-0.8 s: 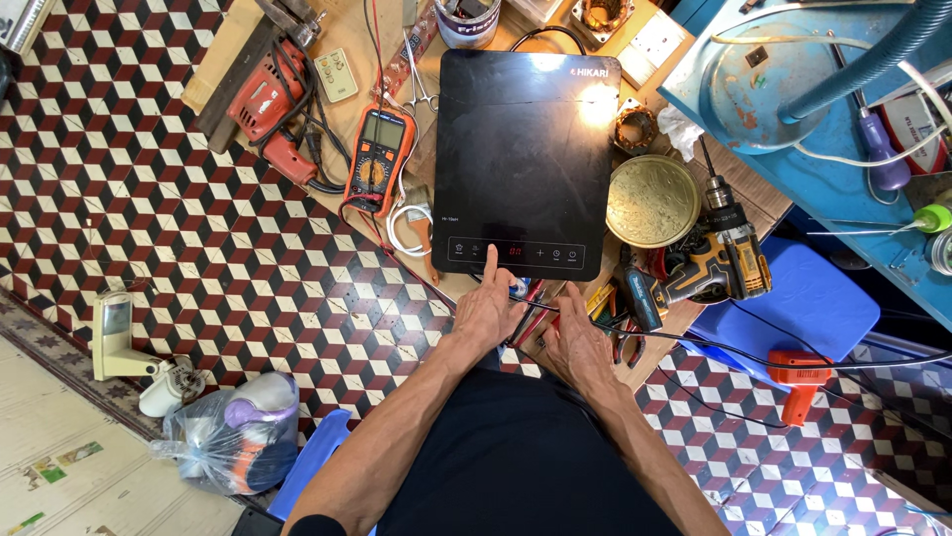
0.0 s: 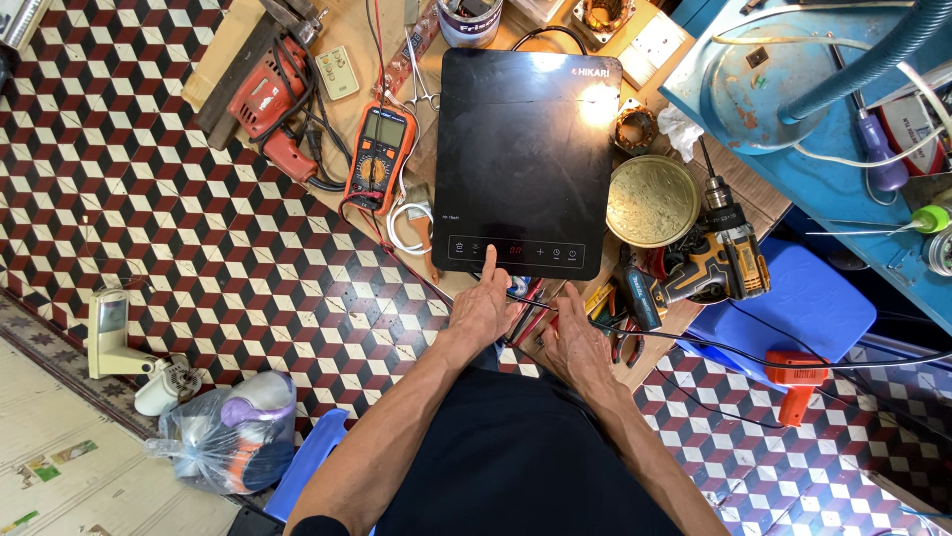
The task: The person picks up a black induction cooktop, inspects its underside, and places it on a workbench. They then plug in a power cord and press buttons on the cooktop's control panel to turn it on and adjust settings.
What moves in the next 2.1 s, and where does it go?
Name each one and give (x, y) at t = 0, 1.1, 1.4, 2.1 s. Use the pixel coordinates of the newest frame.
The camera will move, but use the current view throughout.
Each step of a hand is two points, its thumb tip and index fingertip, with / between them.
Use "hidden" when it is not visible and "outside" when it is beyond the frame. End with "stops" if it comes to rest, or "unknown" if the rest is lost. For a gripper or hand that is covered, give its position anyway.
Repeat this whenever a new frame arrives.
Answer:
left hand: (521, 307)/(503, 285) (521, 309)/(506, 284) (549, 321)/(537, 292) (554, 317)/(546, 288)

